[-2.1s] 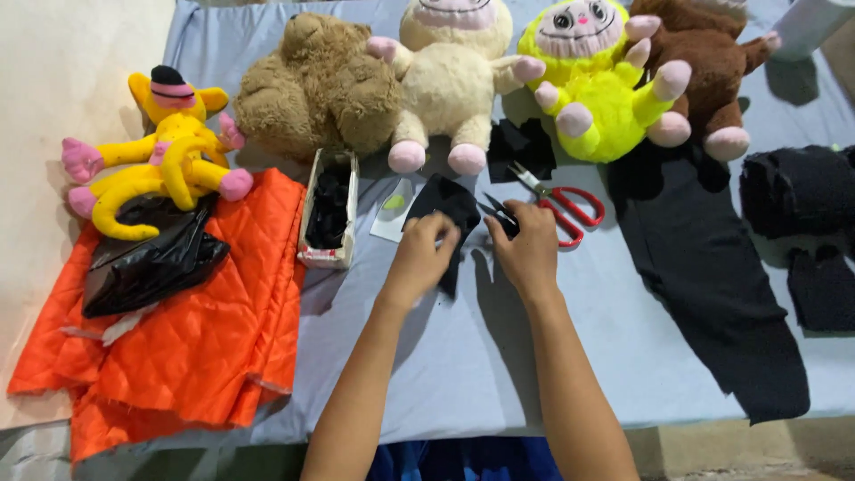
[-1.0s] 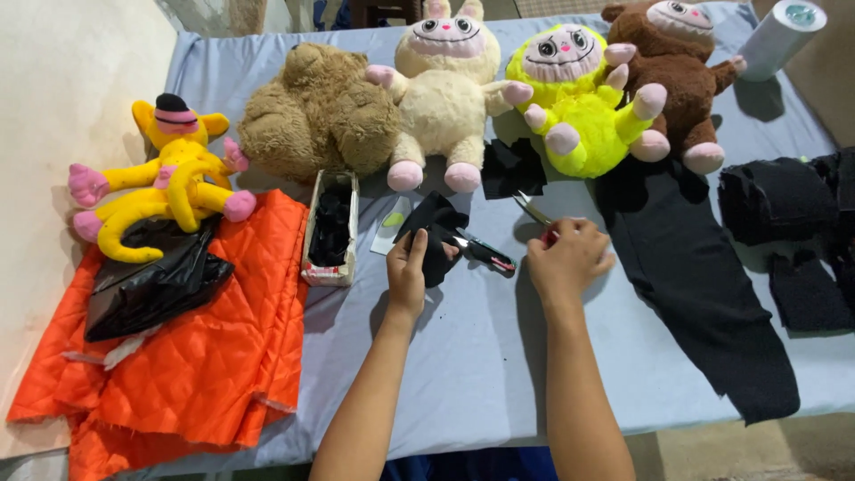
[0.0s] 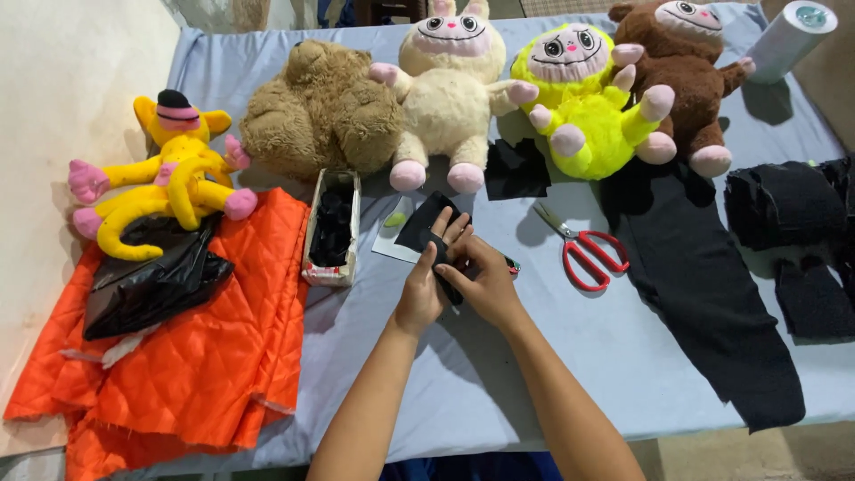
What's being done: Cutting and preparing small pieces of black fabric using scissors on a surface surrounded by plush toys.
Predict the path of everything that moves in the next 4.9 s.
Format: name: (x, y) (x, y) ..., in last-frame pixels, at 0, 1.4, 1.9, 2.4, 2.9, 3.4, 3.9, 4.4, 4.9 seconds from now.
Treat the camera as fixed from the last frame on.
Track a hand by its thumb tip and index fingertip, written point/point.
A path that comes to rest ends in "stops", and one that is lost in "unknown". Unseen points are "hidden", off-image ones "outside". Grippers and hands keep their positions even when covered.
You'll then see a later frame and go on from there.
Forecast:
notched black fabric cutout: (445, 270) (517, 236) (510, 167) (517, 169) stops
squarish black fabric piece: (426, 222) (426, 222) (426, 222) (426, 222) (455, 240) (468, 264) (466, 249) (462, 264) (470, 262)
left hand: (431, 242)/(447, 210) (462, 250)/(455, 224) (460, 245)/(460, 227) (425, 231)/(426, 218) (442, 231)/(444, 257) (464, 251)/(461, 251) (433, 275)/(458, 255) (451, 260)/(442, 240) (446, 249)/(445, 230)
right hand: (437, 265)/(445, 258) (528, 214)/(526, 210) (547, 132)/(548, 121) (491, 189)/(497, 191) (495, 251)/(501, 208) (501, 229)/(498, 251) (506, 235)/(505, 241) (481, 248)/(490, 245) (490, 235)/(492, 233)

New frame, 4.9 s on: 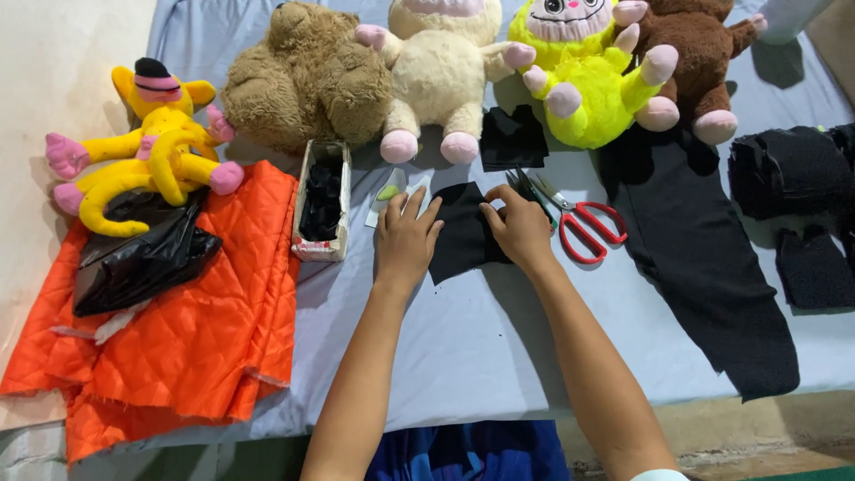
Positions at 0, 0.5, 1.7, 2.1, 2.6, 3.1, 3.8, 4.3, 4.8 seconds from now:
squarish black fabric piece: (464, 232) (462, 231) (459, 232) (461, 236) (454, 230) (451, 227) (473, 217) stops
yellow-green tailor's chalk: (387, 192) (387, 192) (387, 192) (387, 192) (387, 192) (421, 197) (473, 203) (489, 198) (506, 193)
left hand: (440, 220)/(439, 200) (404, 204)/(400, 190) (421, 215)/(402, 212) (403, 208)/(398, 212) (400, 207)/(397, 206) (389, 196)/(381, 185) (450, 194)/(452, 191) (487, 239)/(477, 198) (421, 200)/(398, 177)
right hand: (485, 205)/(487, 203) (499, 226)/(512, 191) (468, 235)/(477, 224) (470, 196)/(471, 193) (464, 201)/(467, 191) (460, 213)/(467, 202) (476, 204)/(471, 194) (504, 210)/(493, 207) (492, 208)/(487, 201)

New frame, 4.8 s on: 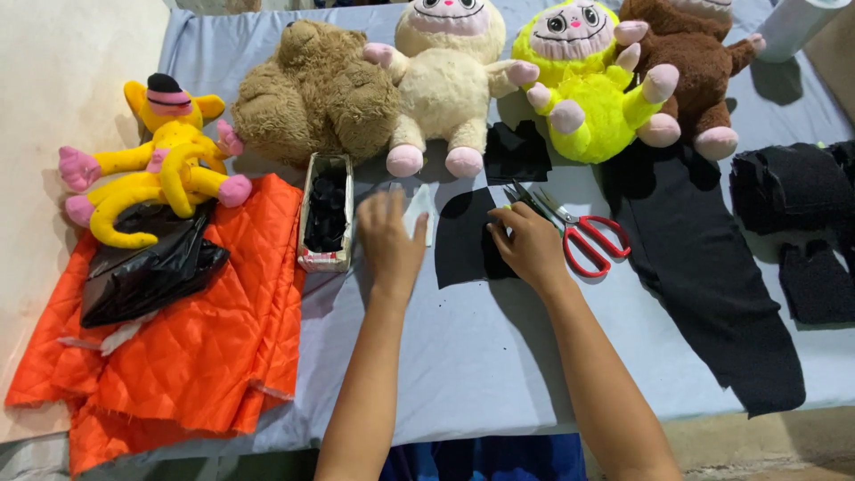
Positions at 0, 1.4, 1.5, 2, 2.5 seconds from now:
yellow-green tailor's chalk: (508, 208) (509, 206) (511, 205) (525, 201) hidden
white pattern template: (418, 215) (430, 202) (432, 212) (461, 234) (422, 218)
left hand: (423, 215)/(401, 192) (434, 224)/(390, 203) (419, 216)/(391, 201) (443, 214)/(431, 226) (393, 205)/(401, 210)
right hand: (494, 223)/(489, 216) (492, 220)/(491, 215) (491, 220)/(490, 215) (507, 206)/(505, 205) (474, 251)/(455, 243)

